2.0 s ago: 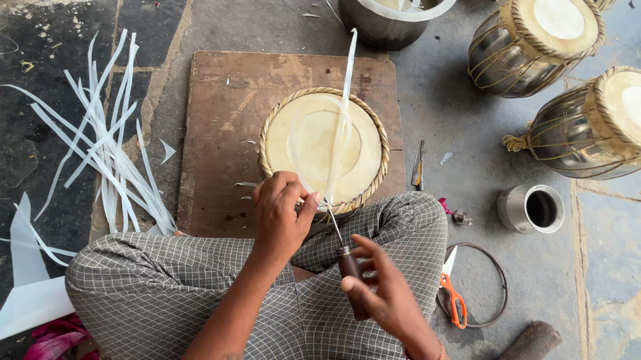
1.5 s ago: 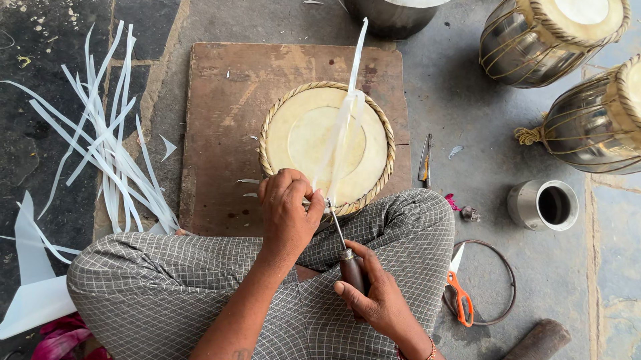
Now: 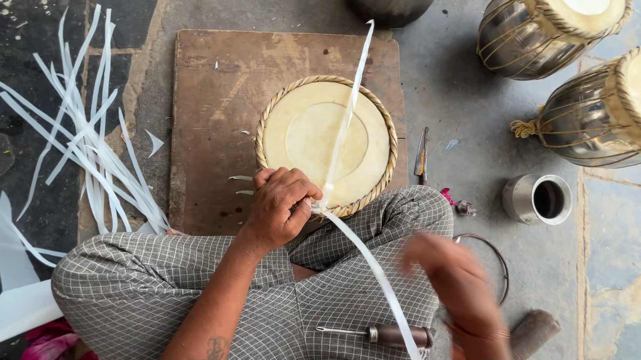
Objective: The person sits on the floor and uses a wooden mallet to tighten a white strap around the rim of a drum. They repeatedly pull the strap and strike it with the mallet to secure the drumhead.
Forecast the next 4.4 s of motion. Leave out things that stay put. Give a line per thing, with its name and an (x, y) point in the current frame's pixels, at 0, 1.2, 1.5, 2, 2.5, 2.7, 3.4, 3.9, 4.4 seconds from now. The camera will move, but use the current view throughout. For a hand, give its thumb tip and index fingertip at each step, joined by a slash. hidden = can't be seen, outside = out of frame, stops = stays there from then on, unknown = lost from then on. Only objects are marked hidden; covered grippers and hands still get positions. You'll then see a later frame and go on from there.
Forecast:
white plastic strap: (329, 210) (321, 216) (332, 212) (332, 217) (333, 188) (334, 188) (336, 189) (332, 169) (337, 130)
wooden-handled awl: (386, 335) (386, 335) (382, 335) (552, 257) (384, 164) (377, 166) (396, 242) (370, 264) (341, 260)
left hand: (306, 199)/(316, 199) (330, 179)/(319, 182) (327, 188)/(325, 176) (334, 227)/(331, 211) (334, 222)/(330, 208) (336, 221)/(331, 208) (338, 226)/(336, 209) (339, 222)/(330, 207) (338, 166)/(328, 158)
right hand: (419, 237)/(397, 245) (335, 250)/(330, 264) (398, 341)/(397, 321) (612, 264)/(594, 248) (439, 179)/(454, 151) (426, 189)/(444, 164) (427, 273)/(411, 241) (379, 289)/(385, 255) (358, 267)/(347, 242)

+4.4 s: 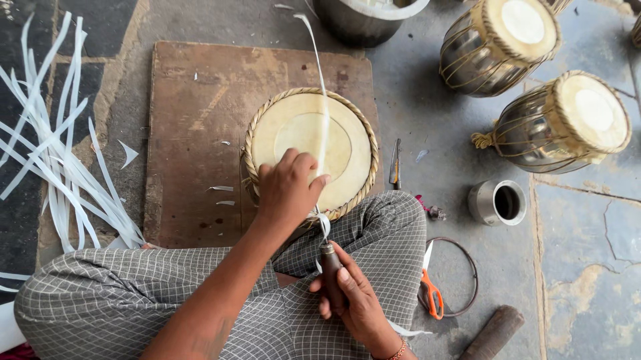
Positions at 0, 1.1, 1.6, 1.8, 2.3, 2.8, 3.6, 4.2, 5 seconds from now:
white plastic strap: (322, 140) (326, 264) (319, 243) (332, 232) (313, 140) (314, 151) (316, 229) (330, 239) (326, 231)
wooden-handled awl: (330, 262) (348, 277) (348, 277) (341, 272) (327, 262) (322, 274) outside outside hidden
left hand: (324, 174)/(314, 166) (325, 249)/(332, 248) (370, 297)/(371, 284) (366, 292)/(362, 284) (304, 189)/(295, 194) (311, 196)/(303, 190) (313, 210)/(306, 207) (300, 229)/(308, 212) (309, 220)/(304, 214)
right hand: (344, 269)/(332, 247) (370, 319)/(360, 319) (364, 302)/(363, 294) (361, 284)/(360, 290) (319, 281)/(327, 249) (311, 258)/(306, 243) (315, 227)/(317, 216) (385, 239)/(375, 255) (378, 218)/(343, 245)

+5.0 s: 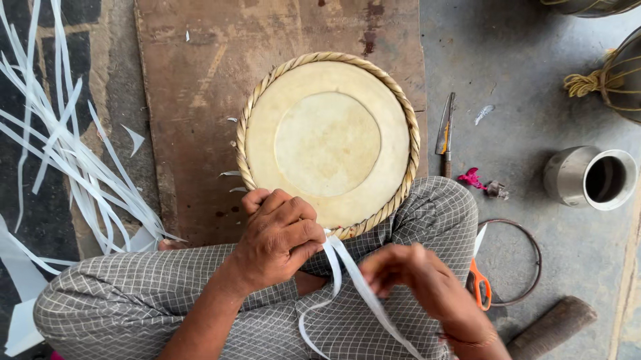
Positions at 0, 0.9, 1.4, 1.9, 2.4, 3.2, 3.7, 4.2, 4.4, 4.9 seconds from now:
steel tabla drum with braided rim: (329, 146) (326, 157) (299, 201) (306, 185) (314, 181) (311, 176) (312, 181) (313, 184) (312, 184) (306, 199)
white plastic strap: (346, 262) (349, 274) (287, 98) (313, 137) (330, 172) (335, 165) (327, 164) (334, 169) (330, 170) (323, 194)
wooden-handled awl: hidden hidden hidden outside (418, 305) (430, 293) (412, 259) (372, 267) (355, 289) (355, 306)
left hand: (326, 245)/(319, 241) (337, 249)/(325, 238) (305, 222)/(290, 225) (331, 179)/(310, 180) (343, 239)/(331, 222) (348, 245)/(331, 222) (344, 239)/(323, 217) (348, 242)/(323, 214) (343, 236)/(331, 225) (338, 243)/(335, 242)
right hand: (414, 248)/(369, 272) (348, 295)/(334, 299) outside outside/(402, 347) (429, 332)/(427, 287) (442, 320)/(426, 293) (417, 268)/(418, 250) (368, 282)/(376, 239) (361, 293)/(350, 257) (374, 234)/(355, 219)

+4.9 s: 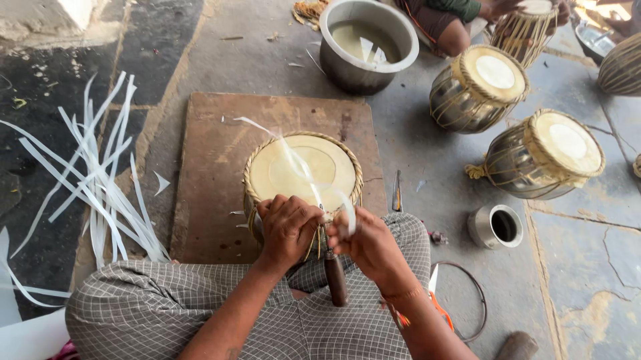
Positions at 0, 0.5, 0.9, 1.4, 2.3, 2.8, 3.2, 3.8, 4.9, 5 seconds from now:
white plastic strap: (312, 188) (361, 226) (308, 174) (303, 176) (302, 177) (296, 179) (311, 176) (331, 244) (330, 213) (328, 239)
wooden-handled awl: (334, 270) (334, 270) (334, 270) (334, 270) (336, 270) (339, 274) hidden hidden hidden outside
left hand: (324, 214)/(322, 213) (317, 207)/(311, 206) (323, 214)/(320, 206) (316, 208)/(321, 212) (318, 208)/(314, 206) (330, 224)/(323, 207) (327, 224)/(328, 215) (326, 233)/(315, 213) (332, 232)/(322, 211) (331, 232)/(321, 217)
right hand: (347, 212)/(333, 209) (530, 273)/(513, 272) (321, 205)/(318, 197) (331, 235)/(337, 231) (324, 282)/(339, 259) (327, 283)/(325, 259) (348, 318)/(352, 308) outside (347, 299)/(353, 272) (370, 352)/(371, 336)

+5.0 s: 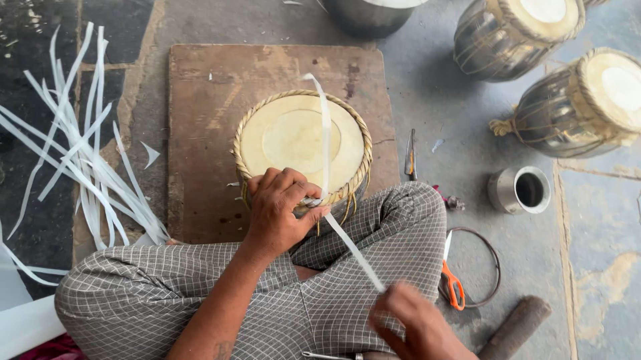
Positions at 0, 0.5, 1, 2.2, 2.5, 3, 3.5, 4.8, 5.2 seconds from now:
steel tabla drum with braided rim: (302, 156) (298, 156) (295, 144) (285, 138) (290, 141) (291, 147) (291, 147) (298, 157) (292, 161)
white plastic strap: (329, 215) (330, 210) (334, 171) (338, 209) (334, 162) (330, 171) (325, 175) (420, 259) (414, 245)
wooden-handled awl: (359, 356) (412, 299) (373, 135) (299, 104) (360, 170) (398, 220) (393, 233) (348, 275) (348, 275)
left hand: (329, 211)/(318, 195) (330, 208)/(320, 196) (332, 205)/(322, 191) (330, 200)/(325, 185) (331, 203)/(323, 188) (328, 207)/(319, 193) (328, 207)/(315, 195) (324, 208)/(326, 200) (318, 194)/(309, 193)
right hand: (375, 328)/(376, 313) (421, 322)/(410, 286) (426, 118)/(430, 89) (297, 108)/(304, 82) (381, 189)/(392, 160) (414, 240)/(394, 208) (404, 246)/(392, 218) (336, 218)/(331, 228) (541, 314)/(513, 321)

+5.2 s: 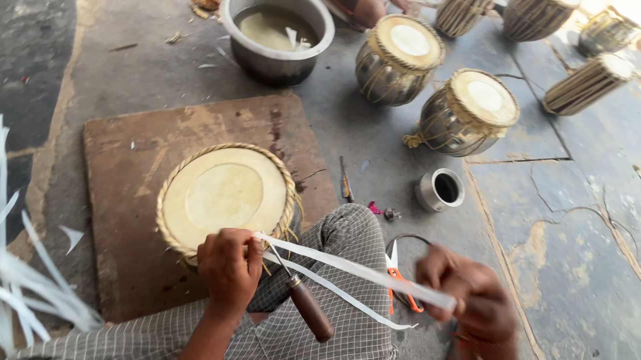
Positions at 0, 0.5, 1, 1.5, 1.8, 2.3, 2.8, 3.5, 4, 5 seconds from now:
steel tabla drum with braided rim: (228, 210) (228, 201) (230, 207) (236, 198) (238, 196) (236, 199) (236, 199) (236, 200) (223, 201) (238, 203)
white plastic strap: (346, 265) (214, 217) (184, 257) (211, 240) (217, 246) (235, 236) (234, 236) (289, 258) (258, 251) (290, 257)
wooden-handled awl: (306, 300) (306, 300) (306, 300) (306, 300) (306, 300) (295, 285) (295, 287) (278, 285) hidden hidden
left hand: (259, 236)/(250, 237) (255, 242)/(259, 229) (268, 257)/(271, 244) (280, 241)/(275, 238) (282, 243)/(277, 238) (267, 234)/(258, 237) (268, 234)/(261, 238) (279, 239)/(266, 235) (254, 244)/(243, 235) (279, 253)/(278, 239)
right hand: (452, 299)/(436, 311) (275, 270)/(274, 258) (278, 262)/(280, 254) (287, 247)/(289, 246) (286, 244)/(287, 243) (283, 291)/(275, 280) (282, 293)/(274, 281) (277, 297)/(280, 277) (312, 277)/(311, 266) (313, 280)/(325, 273)

